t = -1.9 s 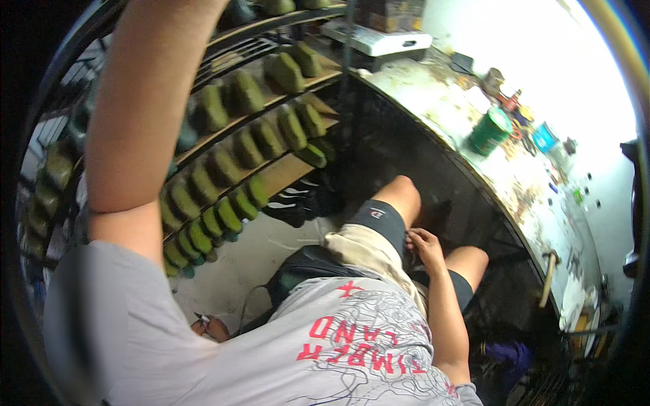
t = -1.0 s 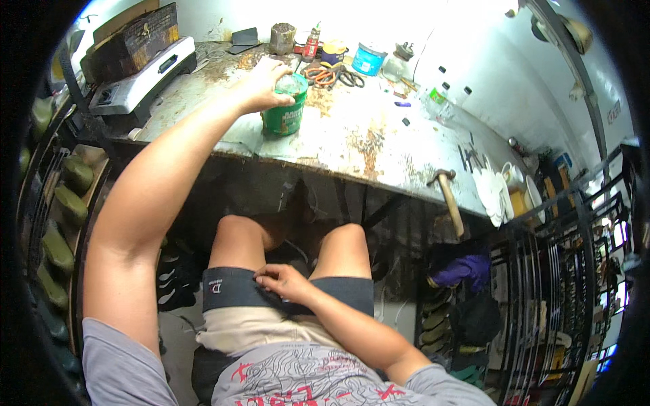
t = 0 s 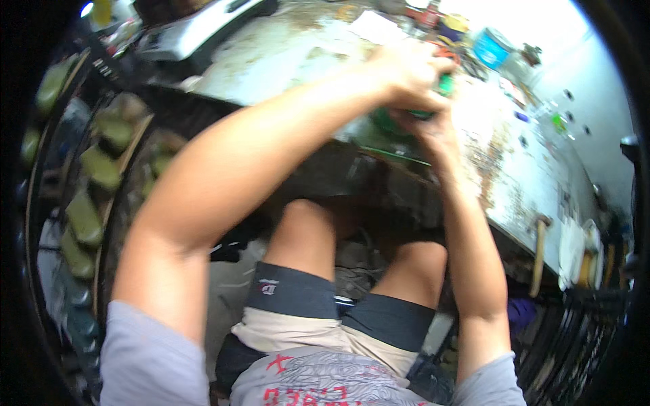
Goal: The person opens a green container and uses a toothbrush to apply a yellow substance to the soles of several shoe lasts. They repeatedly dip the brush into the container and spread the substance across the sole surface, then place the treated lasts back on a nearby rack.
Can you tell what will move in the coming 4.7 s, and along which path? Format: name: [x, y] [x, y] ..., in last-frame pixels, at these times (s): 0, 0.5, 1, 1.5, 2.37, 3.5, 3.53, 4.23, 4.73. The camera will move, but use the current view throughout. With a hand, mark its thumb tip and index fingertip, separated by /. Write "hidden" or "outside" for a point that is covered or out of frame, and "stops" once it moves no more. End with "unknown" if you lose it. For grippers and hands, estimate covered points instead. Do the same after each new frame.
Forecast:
green plastic container: [404, 114] hidden hidden hidden hidden [438, 103] [440, 103] [404, 94] [407, 92]
round green lid: [443, 81] [455, 81] hidden hidden hidden [450, 56] [449, 53] [361, 65] [318, 144]
left hand: [444, 107]/[448, 63] [454, 106]/[450, 71] [456, 99]/[450, 72] [456, 97]/[452, 72] [457, 94]/[452, 68] [458, 61]/[440, 36] [457, 59]/[438, 34] [321, 41]/[337, 46] [279, 126]/[302, 123]
right hand: [390, 110]/[413, 80] [410, 103]/[430, 79] [420, 103]/[441, 82] [418, 101]/[433, 84] [423, 102]/[436, 87] [415, 102]/[440, 80] [414, 102]/[439, 80] [393, 102]/[430, 80] [394, 102]/[431, 79]

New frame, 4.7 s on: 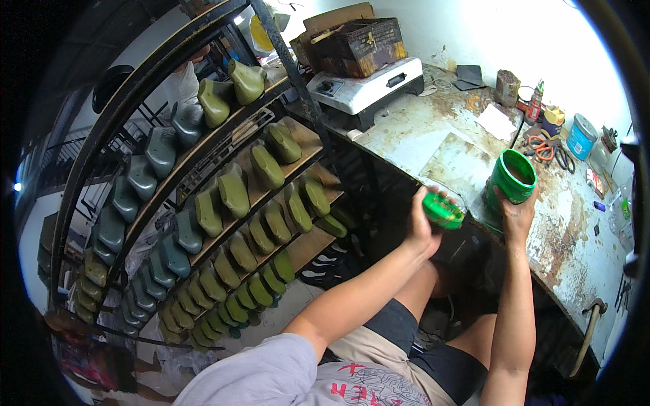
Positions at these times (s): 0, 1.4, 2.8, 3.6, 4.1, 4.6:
round green lid: [443, 210] [436, 290] [572, 174] stops
small red-labelled bottle: [534, 105] [534, 105] [534, 105] [536, 106] [564, 146] [594, 214]
left hand: [421, 189]/[436, 191] [429, 269]/[450, 264] [438, 274]/[449, 278] [446, 304]/[453, 299] [461, 295]/[467, 294] [464, 291]/[468, 288]
right hand: [501, 188]/[528, 171] [427, 311]/[465, 276] [562, 177]/[581, 167] [537, 88]/[547, 78] unknown

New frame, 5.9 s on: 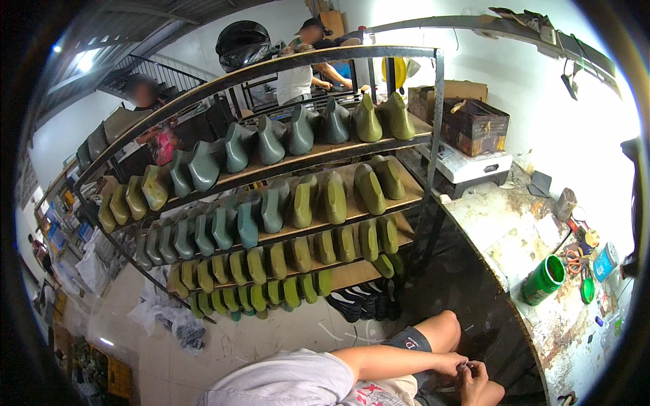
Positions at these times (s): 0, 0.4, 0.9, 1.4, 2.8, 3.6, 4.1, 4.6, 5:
small red-labelled bottle: [463, 369] [464, 369] [464, 369] [465, 365] [464, 359] [463, 364] [463, 363] [463, 356] [460, 346]
green and white toothbrush: hidden hidden hidden hidden [464, 380] [463, 382] [461, 384] [466, 378] [479, 380]
left hand: [455, 376]/[462, 368] [453, 375]/[462, 368] [456, 374]/[464, 365] [459, 370]/[470, 361] [456, 368]/[471, 360] [455, 372]/[470, 365] [457, 370]/[471, 362] [457, 363]/[472, 354] [462, 354]/[469, 344]
right hand: [466, 366]/[469, 363] [467, 366]/[468, 365] [477, 363]/[468, 369] [470, 364]/[461, 375] [462, 388]/[453, 397] [458, 391]/[448, 405] [452, 392]/outside [463, 385]/[452, 398] [465, 397]/outside

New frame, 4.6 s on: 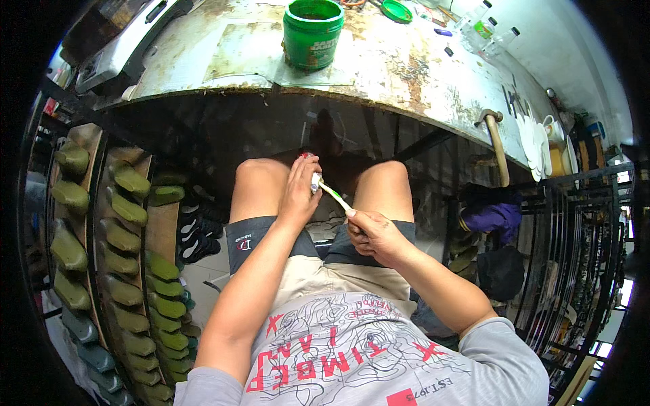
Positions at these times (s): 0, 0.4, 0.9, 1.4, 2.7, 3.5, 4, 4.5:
small red-labelled bottle: [314, 177] [299, 171] [252, 80] outside outside stops
green and white toothbrush: [340, 201] [356, 193] [367, 164] [350, 169] [354, 168] [527, 178] [511, 148] [485, 213]
left hand: [316, 189]/[319, 169] [310, 177]/[304, 163] [256, 83]/[240, 45] outside outside [332, 136]/[320, 155] [366, 192]/[364, 194] [473, 172]/[459, 160]
right hand: [347, 210]/[354, 231] [364, 225]/[374, 245] [375, 203]/[378, 211] [361, 197]/[355, 189] [370, 187]/[359, 188] [513, 193]/[503, 189] [502, 167]/[493, 163] [480, 228]/[466, 224]

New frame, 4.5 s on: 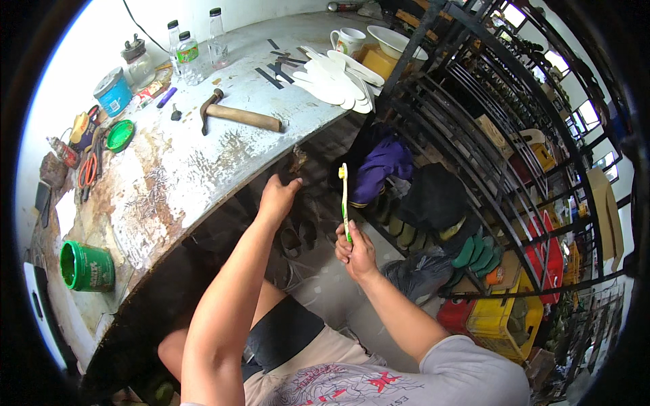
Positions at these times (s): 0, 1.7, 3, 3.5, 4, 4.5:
green and white toothbrush: [345, 203] [316, 183] [328, 200] [308, 217] [307, 179] [328, 207]
glue-encrusted stick: [297, 162] [289, 175] stops
left hand: [301, 180]/[284, 179] [284, 193]/[286, 200] [283, 195]/[293, 201] stops
right hand: [354, 222]/[338, 232] [328, 202]/[334, 213] [335, 219]/[330, 229] [310, 227]/[310, 230] [319, 197]/[313, 209] [337, 216]/[333, 233]

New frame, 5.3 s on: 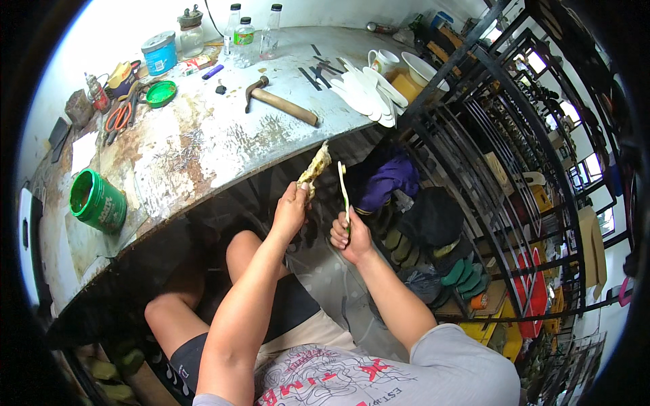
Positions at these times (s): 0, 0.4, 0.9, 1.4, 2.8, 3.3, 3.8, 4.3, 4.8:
green and white toothbrush: [345, 198] [317, 187] [343, 207] [334, 188] [340, 182] [350, 198] [335, 177] [365, 176] [341, 183]
right hand: [351, 209]/[346, 229] [311, 207]/[308, 214] [350, 219]/[339, 231] [347, 197]/[348, 204] [355, 184]/[358, 187] [366, 203]/[370, 209] [342, 187]/[342, 199] [372, 192]/[373, 198] [353, 193]/[354, 199]

